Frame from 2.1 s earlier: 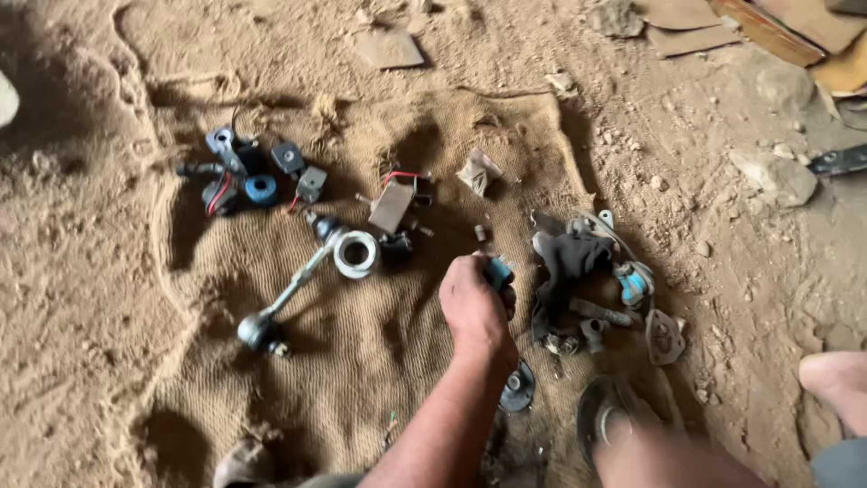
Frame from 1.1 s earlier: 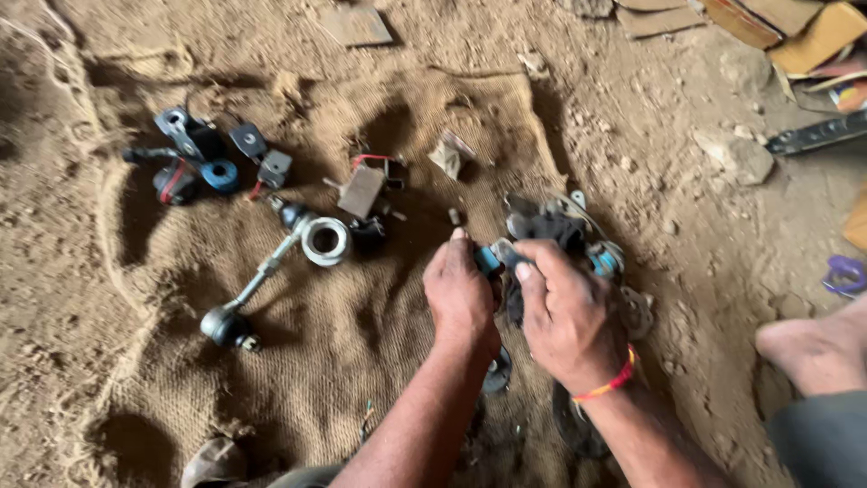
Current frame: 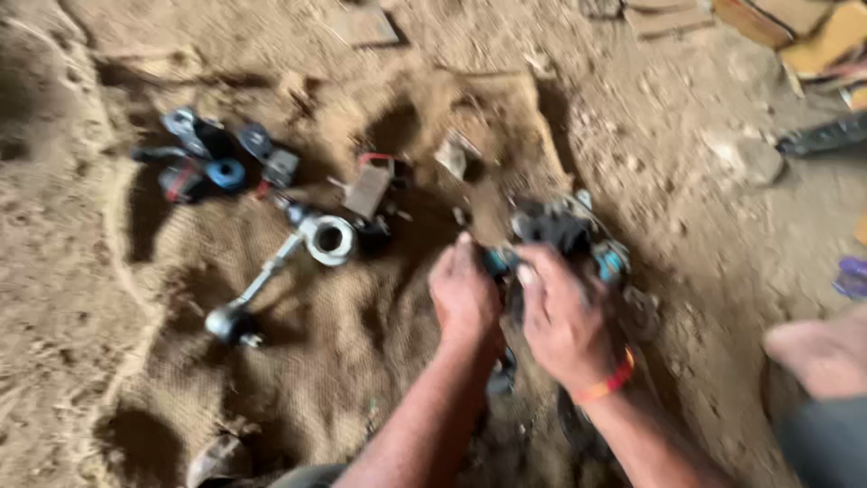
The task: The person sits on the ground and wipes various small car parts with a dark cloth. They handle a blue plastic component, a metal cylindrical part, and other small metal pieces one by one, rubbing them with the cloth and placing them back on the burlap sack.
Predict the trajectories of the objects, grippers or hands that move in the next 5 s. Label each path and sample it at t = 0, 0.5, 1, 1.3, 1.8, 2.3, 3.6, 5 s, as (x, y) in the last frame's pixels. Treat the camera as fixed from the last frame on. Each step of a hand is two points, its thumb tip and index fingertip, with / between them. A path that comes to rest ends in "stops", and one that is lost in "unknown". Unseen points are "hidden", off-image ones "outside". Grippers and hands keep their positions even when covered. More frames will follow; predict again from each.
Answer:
blue plastic solenoid coil: (494, 262) (486, 255) (496, 258) (497, 262) (490, 259) (480, 241) (502, 255) (503, 258)
flat dark metal blade with a hole: (513, 260) (501, 252) (508, 241) (513, 244) (505, 259) (527, 291) (530, 255) (532, 255)
left hand: (462, 235)/(483, 262) (458, 230)/(477, 256) (466, 233)/(484, 262) (467, 236)/(485, 261) (463, 236)/(482, 263) (438, 214)/(462, 237) (473, 227)/(492, 252) (481, 224)/(498, 245)
right hand: (528, 265)/(515, 245) (519, 258)/(510, 238) (521, 256)/(514, 241) (524, 260)/(514, 242) (517, 256)/(511, 242) (535, 289)/(530, 264) (538, 265)/(539, 255) (543, 255)/(543, 244)

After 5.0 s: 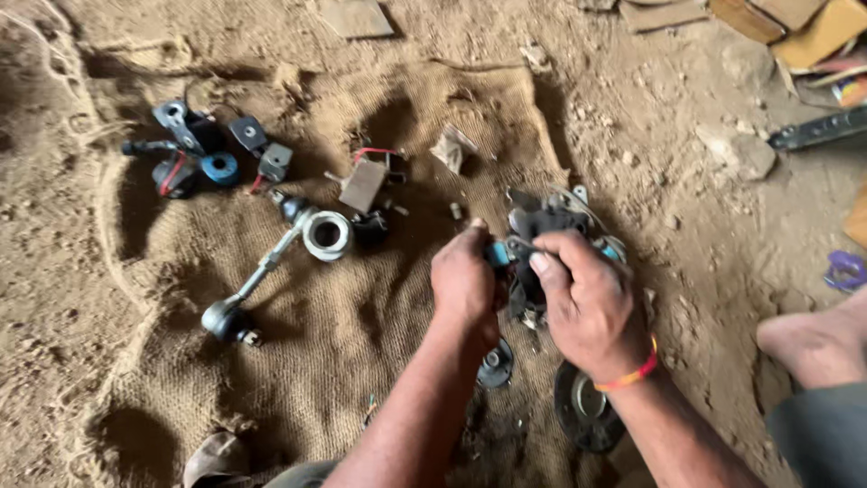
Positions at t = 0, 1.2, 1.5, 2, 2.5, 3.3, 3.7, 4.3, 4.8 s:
blue plastic solenoid coil: (497, 255) (502, 261) (508, 265) (511, 266) (505, 265) (502, 263) (503, 259) (508, 264) (510, 250)
flat dark metal blade with a hole: (526, 252) (517, 246) (542, 232) (535, 230) (525, 229) (513, 256) (523, 258) (558, 250) (547, 243)
left hand: (475, 221)/(492, 242) (490, 221)/(507, 246) (495, 226)/(514, 246) (498, 236)/(518, 256) (486, 238)/(502, 259) (482, 237)/(497, 257) (483, 236)/(499, 257) (489, 242)/(510, 242) (496, 245)/(495, 229)
right hand: (537, 252)/(537, 241) (534, 254)/(530, 248) (556, 234)/(551, 229) (553, 236)/(554, 230) (539, 234)/(541, 225) (531, 259)/(534, 251) (543, 252)/(545, 243) (561, 260)/(562, 257) (548, 254)/(555, 245)

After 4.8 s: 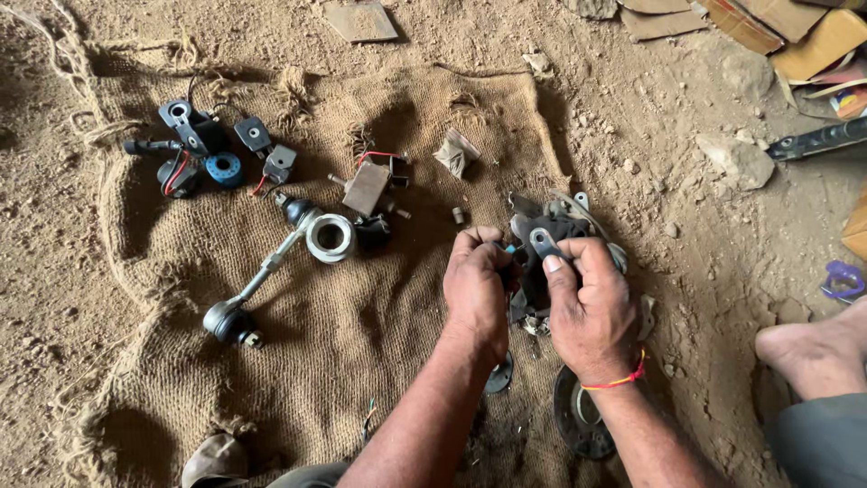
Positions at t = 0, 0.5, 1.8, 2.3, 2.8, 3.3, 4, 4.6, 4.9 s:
blue plastic solenoid coil: (509, 253) (504, 248) (505, 259) (508, 254) (496, 242) (502, 252) (489, 248) stops
flat dark metal blade with a hole: (546, 247) (560, 228) (527, 233) (538, 228) (536, 234) (526, 247) (522, 246) (533, 230) (524, 244)
left hand: (495, 249)/(495, 232) (495, 247)/(492, 229) (482, 243)/(503, 246) (483, 238)/(496, 252) (477, 228)/(496, 246) (482, 235)/(496, 248) (463, 231)/(483, 247) stops
right hand: (548, 259)/(555, 249) (557, 232)/(559, 226) (543, 240)/(544, 231) (542, 232)/(542, 224) (539, 243)/(539, 233) (543, 250)/(542, 242) (531, 250)/(534, 242) (547, 233)/(545, 225) (531, 249)/(530, 228)

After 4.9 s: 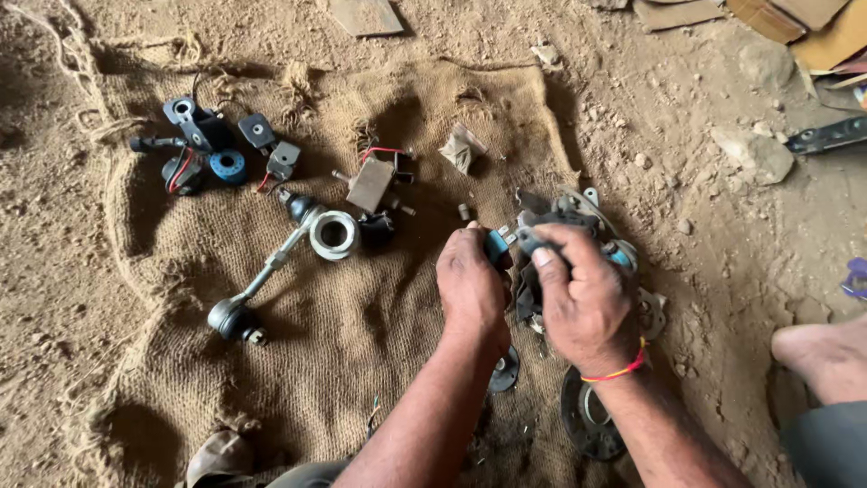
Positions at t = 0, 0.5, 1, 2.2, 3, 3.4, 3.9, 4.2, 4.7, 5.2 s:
blue plastic solenoid coil: (497, 244) (498, 247) (498, 245) (498, 248) (498, 246) (500, 251) (500, 248) (502, 255) (485, 243) (478, 249)
flat dark metal blade with a hole: (532, 243) (523, 245) (522, 239) (513, 247) (512, 238) (512, 251) (514, 228) (519, 264) (525, 311) (510, 320)
right hand: (539, 248)/(538, 227) (537, 246)/(528, 227) (533, 246)/(526, 229) (534, 250)/(523, 231) (534, 249)/(522, 227) (532, 246)/(519, 223) (531, 247)/(518, 224) (533, 256)/(521, 234) (547, 326)/(548, 294) (514, 431)/(505, 397)

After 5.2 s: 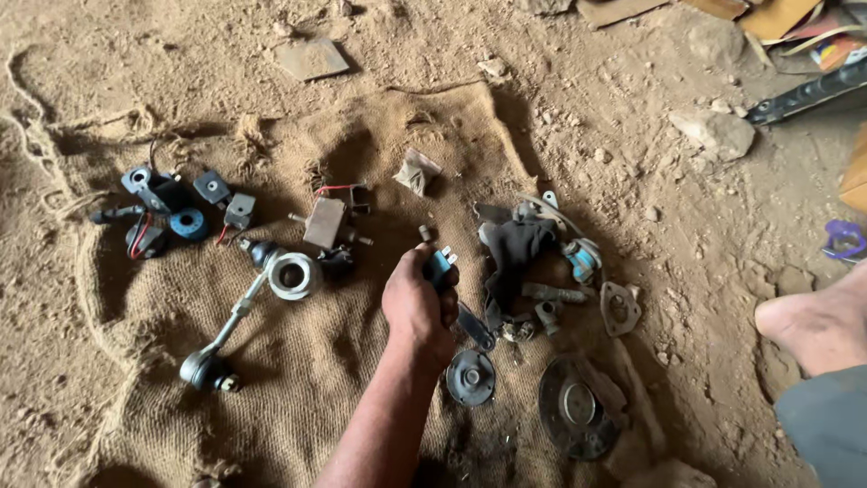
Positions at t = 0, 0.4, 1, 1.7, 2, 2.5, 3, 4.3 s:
dark cloth: (512, 251) (512, 251) (512, 251) (529, 264) (512, 275) (467, 282) (475, 270) (611, 258)
left hand: (420, 252)/(437, 254) (419, 250)/(439, 254) (415, 247)/(436, 249) (422, 246)/(440, 259) (429, 250)/(447, 263) (440, 257)/(464, 263) (442, 256)/(460, 271) (417, 253)/(436, 254)
right hand: (484, 442)/(475, 409) (475, 462)/(472, 432) (470, 461)/(475, 437) (547, 264)/(548, 265) (532, 245)/(546, 229) (467, 266)/(464, 250) (483, 239)/(485, 240) (633, 268)/(642, 253)

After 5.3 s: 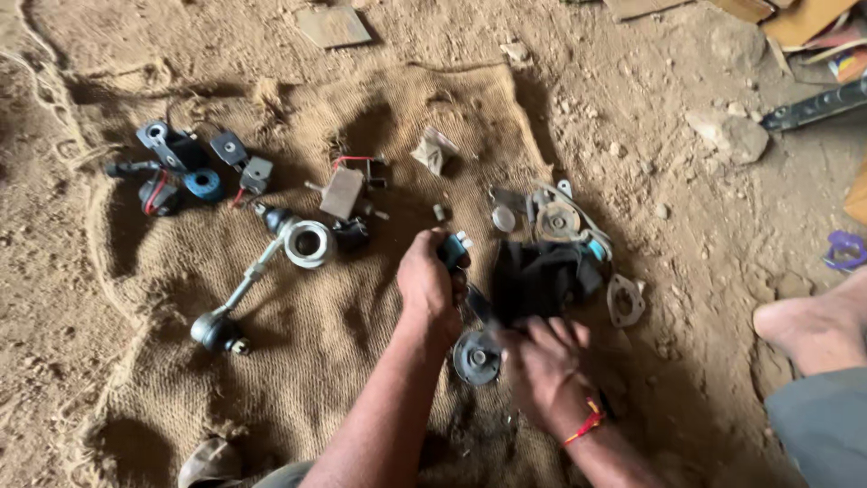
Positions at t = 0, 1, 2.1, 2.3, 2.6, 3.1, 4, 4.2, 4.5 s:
blue plastic solenoid coil: (452, 249) hidden (487, 249) (483, 255) (502, 252) (471, 253) (450, 254) (444, 260) (468, 259)
dark cloth: (539, 279) (484, 250) (537, 251) (508, 265) (519, 265) (497, 267) (477, 265) (478, 267) (487, 259)
left hand: (432, 233)/(450, 238) (454, 247)/(472, 260) (502, 268)/(484, 215) (501, 268)/(481, 218) (514, 260)/(501, 231) (490, 239)/(489, 247) (466, 245)/(464, 251) (460, 247)/(463, 256) (486, 253)/(478, 252)
right hand: (511, 348)/(503, 331) (488, 249)/(496, 257) (557, 231)/(544, 218) (511, 247)/(510, 246) (532, 236)/(529, 247) (503, 245)/(494, 245) (473, 237)/(468, 252) (477, 256)/(473, 263) (482, 238)/(472, 247)

